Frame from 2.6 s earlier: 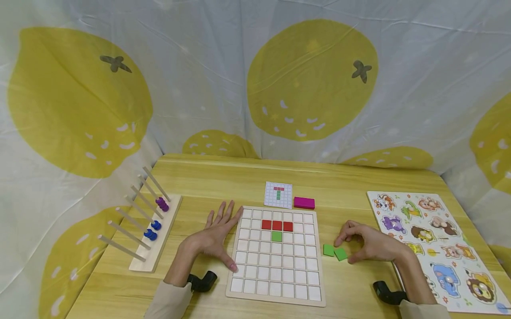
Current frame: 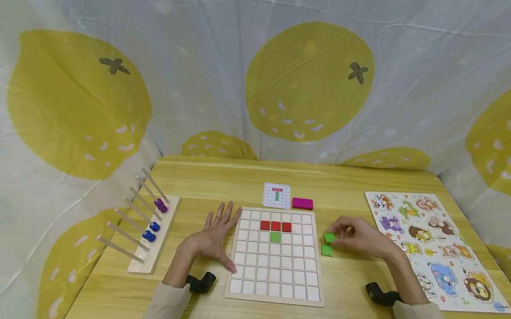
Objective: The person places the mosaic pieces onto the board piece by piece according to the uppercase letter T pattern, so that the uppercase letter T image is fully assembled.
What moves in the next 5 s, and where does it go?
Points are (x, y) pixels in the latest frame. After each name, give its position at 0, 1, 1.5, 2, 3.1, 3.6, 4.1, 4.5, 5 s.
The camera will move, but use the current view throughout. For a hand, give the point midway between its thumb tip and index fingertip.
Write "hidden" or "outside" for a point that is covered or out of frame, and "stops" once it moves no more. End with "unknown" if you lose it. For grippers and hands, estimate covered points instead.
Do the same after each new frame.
green square mosaic tile: (329, 237) (277, 249) stops
right hand: (325, 240) (272, 252) (269, 252) (270, 252) (271, 251) (312, 240) (320, 250) stops

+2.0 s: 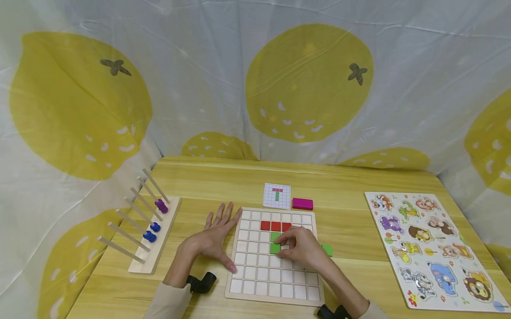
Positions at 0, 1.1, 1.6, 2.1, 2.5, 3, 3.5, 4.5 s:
right hand: (270, 252) (271, 251) (312, 239) (320, 250) stops

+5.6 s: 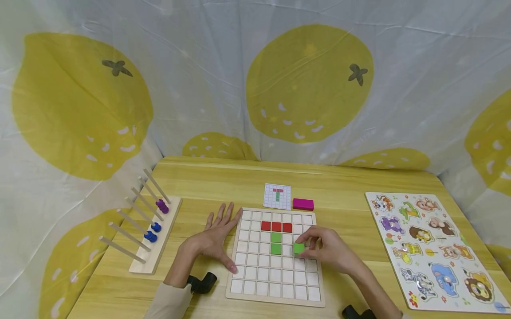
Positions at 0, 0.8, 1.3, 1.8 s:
green square mosaic tile: (299, 248) (275, 261) stops
right hand: (293, 253) (267, 265) stops

